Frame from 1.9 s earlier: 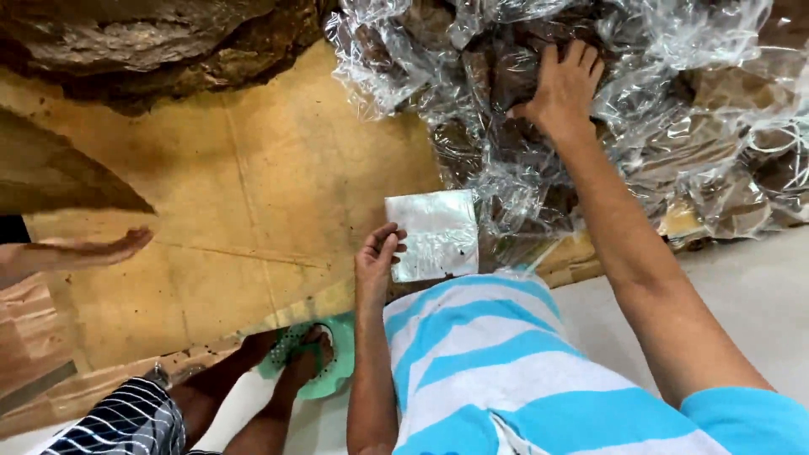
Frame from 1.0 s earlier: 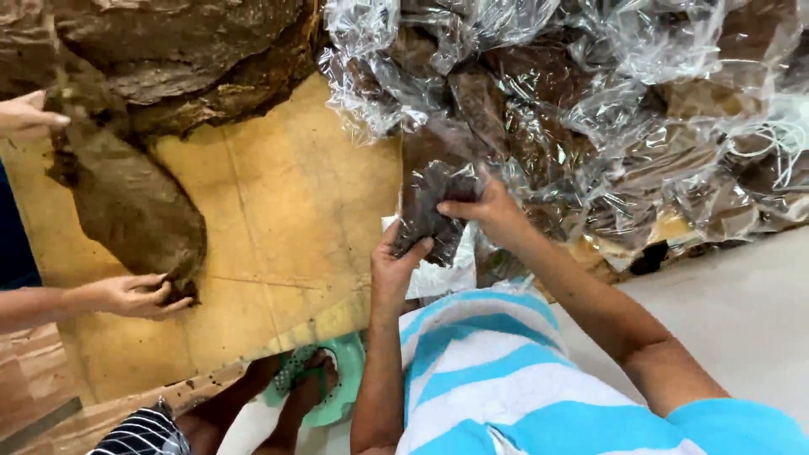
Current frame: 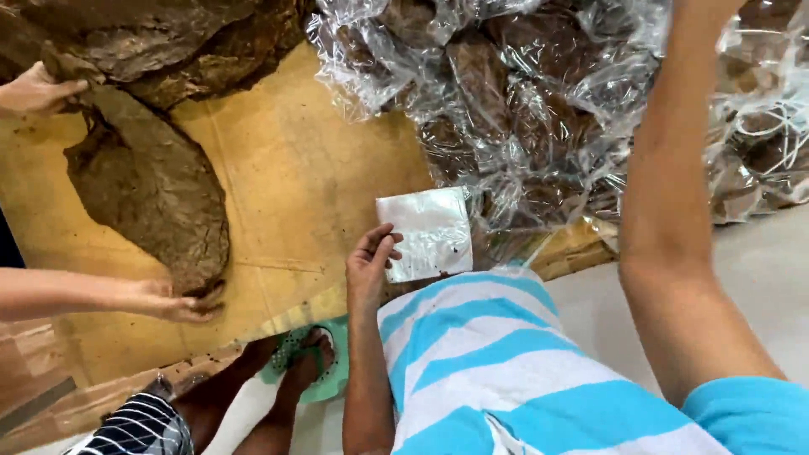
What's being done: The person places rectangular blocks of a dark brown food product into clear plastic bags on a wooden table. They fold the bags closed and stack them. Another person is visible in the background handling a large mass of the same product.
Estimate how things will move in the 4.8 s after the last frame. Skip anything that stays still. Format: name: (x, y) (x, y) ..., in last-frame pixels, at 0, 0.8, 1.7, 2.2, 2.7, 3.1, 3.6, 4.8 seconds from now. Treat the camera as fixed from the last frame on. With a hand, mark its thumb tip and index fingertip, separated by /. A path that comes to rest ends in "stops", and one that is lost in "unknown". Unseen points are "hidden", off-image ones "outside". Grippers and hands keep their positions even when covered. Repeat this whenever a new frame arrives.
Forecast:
brown block in clear bag: hidden (497, 53) (512, 29) hidden hidden hidden hidden hidden
brown block in clear bag: (446, 148) (446, 148) (446, 148) (446, 148) (449, 144) (434, 101) (412, 203) hidden
left hand: (389, 238)/(388, 225) (385, 243)/(388, 232) (409, 241)/(398, 219) (395, 246)/(392, 231) (415, 244)/(407, 227) (402, 250)/(395, 235) (377, 222)/(395, 219) (394, 246)/(386, 229)
right hand: outside (479, 70)/(483, 64) (480, 85)/(491, 58) outside (452, 173)/(480, 137) (446, 151)/(447, 114) (419, 187)/(404, 178) unknown

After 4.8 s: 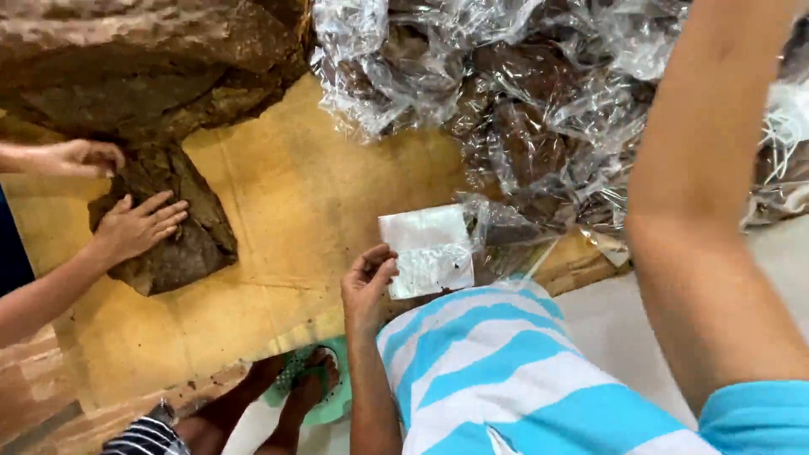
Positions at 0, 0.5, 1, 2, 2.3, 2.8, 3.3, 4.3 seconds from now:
white stack of plastic bags: (427, 252) (427, 252) (427, 252) (427, 252) (427, 252) (410, 237) (410, 238) (427, 235)
clear plastic bag: hidden hidden hidden hidden hidden (483, 215) (538, 160) (493, 207)
left hand: (395, 260)/(386, 244) (413, 268)/(408, 254) (410, 259)/(406, 262) (428, 248)/(414, 242) (445, 240)/(424, 229) (472, 262)/(469, 236) (434, 223)/(450, 215) (413, 207)/(406, 207)

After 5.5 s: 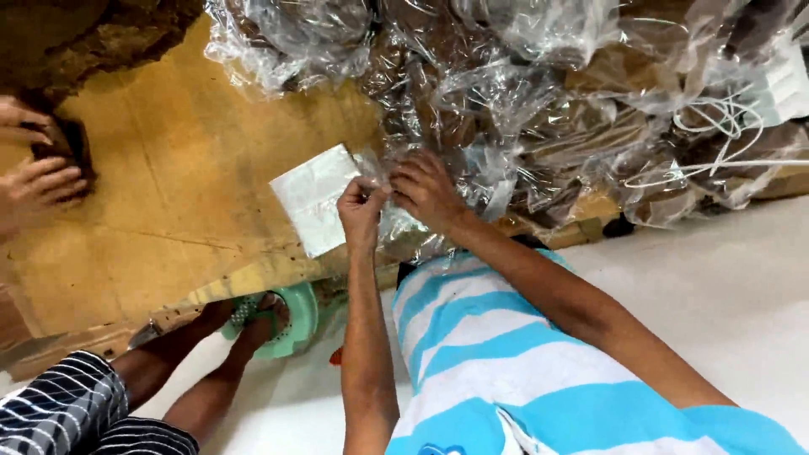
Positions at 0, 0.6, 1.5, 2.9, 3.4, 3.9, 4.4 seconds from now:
clear plastic bag: (436, 196) (411, 200) (407, 195) (395, 207) (407, 206) (418, 194) (416, 205)
left hand: (388, 182)/(376, 187) (350, 174)/(341, 181) (366, 183)/(349, 183) (360, 206)/(354, 186) (356, 206)/(348, 179) (436, 223)/(418, 175) (446, 202)/(427, 172)
right hand: (385, 191)/(386, 181) (392, 185)/(401, 165) (354, 195)/(351, 161) (411, 208)/(411, 205) (449, 143)/(445, 131) (482, 122)/(481, 106) (501, 165)/(505, 154)

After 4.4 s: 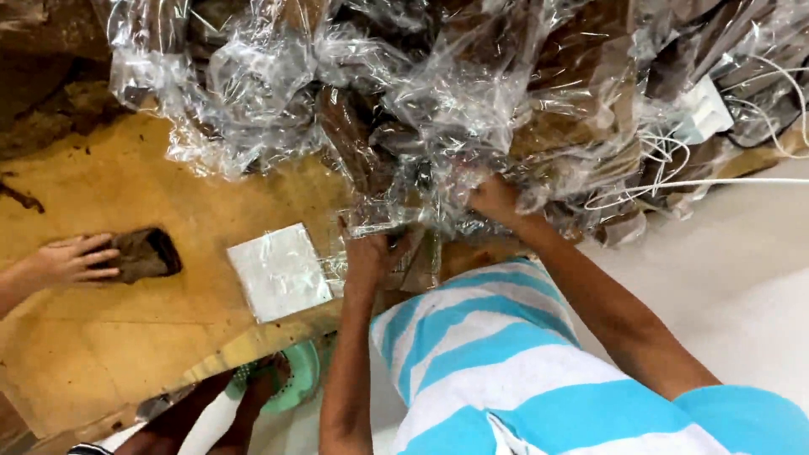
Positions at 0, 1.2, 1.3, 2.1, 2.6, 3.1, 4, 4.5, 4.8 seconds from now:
clear plastic bag: (386, 253) (400, 226) (397, 228) (389, 238) (384, 245) (390, 241) (396, 247) (430, 251) (437, 245)
folded dark brown block: (139, 254) (139, 254) (139, 254) (139, 254) (139, 254) (139, 254) (139, 254) (139, 254) (167, 305)
left hand: (412, 247)/(390, 221) (329, 233)/(335, 238) (323, 233)/(329, 237) (449, 271)/(444, 217) (440, 245)/(431, 241) (422, 264)/(400, 245) (382, 244)/(386, 247) (209, 281)/(190, 285) (196, 292)/(182, 301)
right hand: (460, 202)/(463, 189) (472, 248)/(479, 255) (474, 239)/(478, 251) (440, 271)/(441, 265) (443, 256)/(448, 252) (418, 251)/(426, 248) (415, 252)/(420, 246) (463, 248)/(463, 234) (479, 230)/(476, 233)

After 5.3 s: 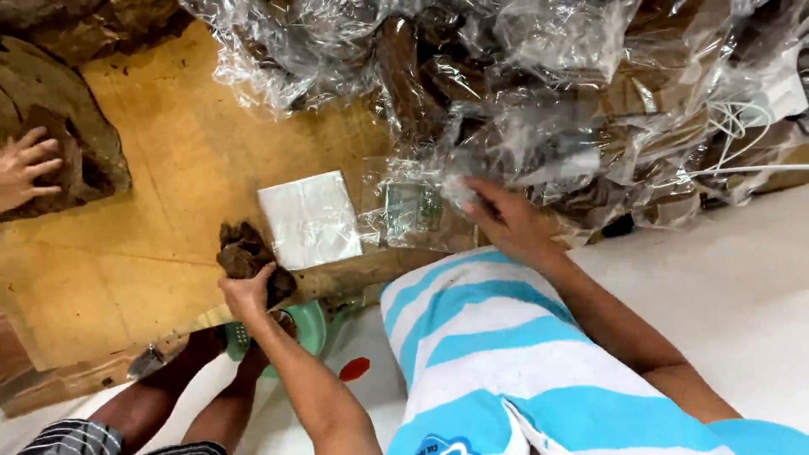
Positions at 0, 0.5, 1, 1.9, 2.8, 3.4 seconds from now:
clear plastic bag: (499, 158) (508, 172) (516, 154) (517, 162) (509, 173) (495, 169)
folded dark brown block: (253, 262) (302, 228) (458, 236) (466, 240) (450, 247) (469, 246)
left hand: (273, 264)/(231, 275) (293, 221)/(292, 223) (468, 247)/(454, 200) (484, 242)/(482, 202) (465, 246)/(465, 228) (480, 228)/(463, 206)
right hand: (471, 207)/(469, 187) (494, 169)/(488, 180) (491, 175)/(486, 181) (486, 195)/(477, 190) (472, 258)/(475, 219) (481, 233)/(480, 217)

